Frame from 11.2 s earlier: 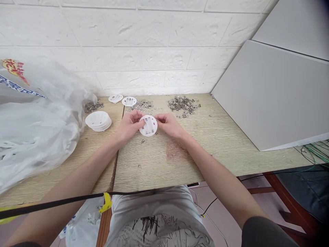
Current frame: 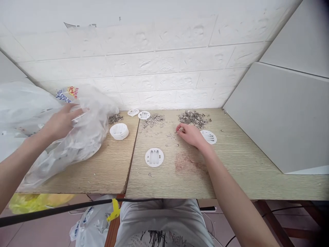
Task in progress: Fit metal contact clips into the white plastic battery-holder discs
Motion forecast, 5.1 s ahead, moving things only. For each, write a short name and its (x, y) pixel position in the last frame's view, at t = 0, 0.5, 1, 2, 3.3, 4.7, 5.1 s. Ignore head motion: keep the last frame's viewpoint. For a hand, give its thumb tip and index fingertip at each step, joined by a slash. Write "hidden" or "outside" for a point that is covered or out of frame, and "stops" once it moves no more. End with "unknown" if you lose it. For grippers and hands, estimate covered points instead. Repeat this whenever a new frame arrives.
bunch of white plastic discs: hidden hidden (103, 130) (149, 146) stops
large translucent plastic bag: (59, 130) (55, 131) (48, 131) (48, 131) hidden (63, 135) (63, 135)

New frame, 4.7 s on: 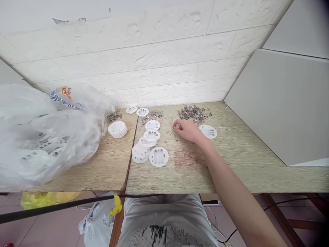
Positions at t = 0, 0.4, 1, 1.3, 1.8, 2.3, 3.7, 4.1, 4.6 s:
bunch of white plastic discs: hidden (109, 120) (165, 129) (165, 130) (165, 137) (166, 143) stops
white plastic battery-holder disc: hidden hidden hidden (168, 128) (179, 125) (161, 126) (155, 126) (152, 126) (152, 126)
small metal contact clip: hidden hidden hidden hidden hidden (173, 117) (162, 118) (161, 119) (158, 120)
right hand: (177, 129)/(174, 128) (176, 124)/(173, 125) (169, 121)/(171, 131) (169, 120)/(173, 130) (175, 119)/(176, 121) (173, 115)/(174, 121) (164, 118)/(161, 119) (163, 118)/(162, 121) (159, 120)/(161, 123)

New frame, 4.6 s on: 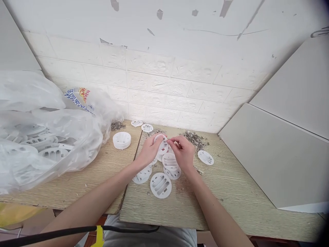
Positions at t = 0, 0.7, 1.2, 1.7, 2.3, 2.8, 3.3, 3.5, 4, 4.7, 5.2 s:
white plastic battery-holder disc: (161, 144) (161, 144) (162, 142) (164, 146) (165, 150) (164, 153) (163, 154) (164, 154) (163, 150) (160, 144) (159, 145)
left hand: (163, 135)/(168, 137) (164, 142)/(162, 137) (167, 144)/(166, 138) (166, 148)/(166, 141) (169, 141)/(168, 148) (162, 136)/(163, 143) (167, 140)/(164, 147) (169, 142)/(164, 147) (169, 142)/(172, 142) (162, 145)/(167, 142) (162, 144)/(167, 144)
right hand: (169, 140)/(169, 143) (169, 139)/(171, 141) (169, 139)/(170, 141) (171, 140)/(168, 138) (168, 140)/(167, 142) (165, 143)/(166, 144) (165, 147)/(165, 149) (164, 147)/(167, 150) (169, 142)/(170, 144) (169, 140)/(169, 142) (165, 144)/(166, 146)

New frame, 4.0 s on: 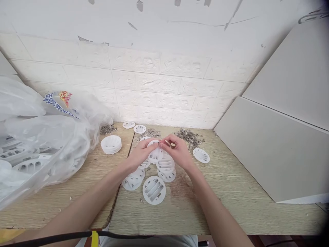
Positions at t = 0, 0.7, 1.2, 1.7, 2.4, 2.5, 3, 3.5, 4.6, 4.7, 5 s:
white plastic battery-holder disc: (154, 152) (152, 145) (150, 147) (150, 148) (154, 144) (155, 145) (155, 149) (154, 150) stops
small metal contact clip: (159, 143) (160, 141) (157, 144) (155, 146) (165, 137) (162, 139) (158, 142) stops
left hand: (160, 143)/(164, 143) (154, 146)/(159, 143) (154, 146)/(159, 145) (152, 146)/(158, 147) (158, 146)/(159, 140) (159, 148)/(158, 134) (160, 143)/(161, 144) (159, 142)/(161, 144) unknown
right hand: (160, 144)/(161, 145) (160, 141)/(161, 143) (156, 146)/(158, 148) (156, 147)/(155, 149) (165, 138)/(166, 139) (163, 139)/(163, 141) (160, 142)/(160, 144) (156, 144)/(160, 143) stops

